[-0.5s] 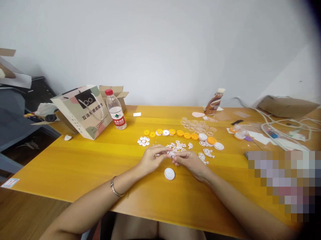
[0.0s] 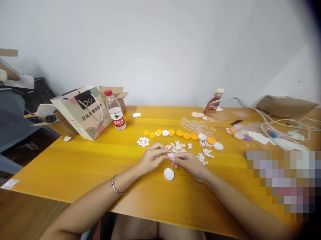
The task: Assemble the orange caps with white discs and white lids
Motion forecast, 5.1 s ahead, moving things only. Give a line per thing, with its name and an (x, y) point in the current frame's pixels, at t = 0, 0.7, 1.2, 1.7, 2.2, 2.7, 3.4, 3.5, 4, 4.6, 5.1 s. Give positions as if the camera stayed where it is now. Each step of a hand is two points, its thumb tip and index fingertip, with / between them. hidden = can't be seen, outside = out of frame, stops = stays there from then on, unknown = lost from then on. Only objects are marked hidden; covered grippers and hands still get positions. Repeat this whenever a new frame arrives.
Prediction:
small white plastic piece: (172, 156) (170, 161) (170, 162) (173, 149) (174, 149) (177, 146) (174, 148) (175, 149) (172, 153) stops
small white plastic piece: hidden hidden hidden hidden hidden hidden (164, 145) (164, 146) (169, 152) stops
left hand: (168, 156)/(173, 153) (169, 162)/(175, 159) (169, 164)/(175, 159) (166, 154)/(172, 149) (166, 153)/(165, 154) (164, 149)/(165, 150) (165, 145)/(165, 140) (165, 145)/(166, 139) (171, 152)/(172, 149) (169, 156)/(173, 150) (169, 156)/(174, 151)
right hand: (171, 159)/(171, 163) (171, 163)/(173, 169) (172, 160)/(172, 166) (175, 150)/(178, 153) (176, 149)/(175, 145) (179, 147)/(177, 143) (176, 150)/(175, 145) (175, 150)/(175, 146) (172, 155)/(168, 148) (172, 154)/(168, 148) (172, 156)/(167, 150)

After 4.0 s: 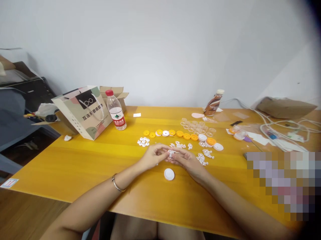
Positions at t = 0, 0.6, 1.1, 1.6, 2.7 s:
small white plastic piece: (172, 153) (171, 155) (171, 155) (171, 154) (171, 174)
small white plastic piece: (170, 152) (169, 154) (170, 154) (170, 153) (170, 174)
left hand: (171, 153)/(173, 150) (169, 156)/(173, 151) (169, 156)/(175, 151) (171, 154)/(170, 149) (171, 175)/(173, 176)
right hand: (173, 155)/(168, 148) (173, 154)/(168, 149) (172, 156)/(168, 150) (170, 157)/(168, 150) (172, 178)/(173, 173)

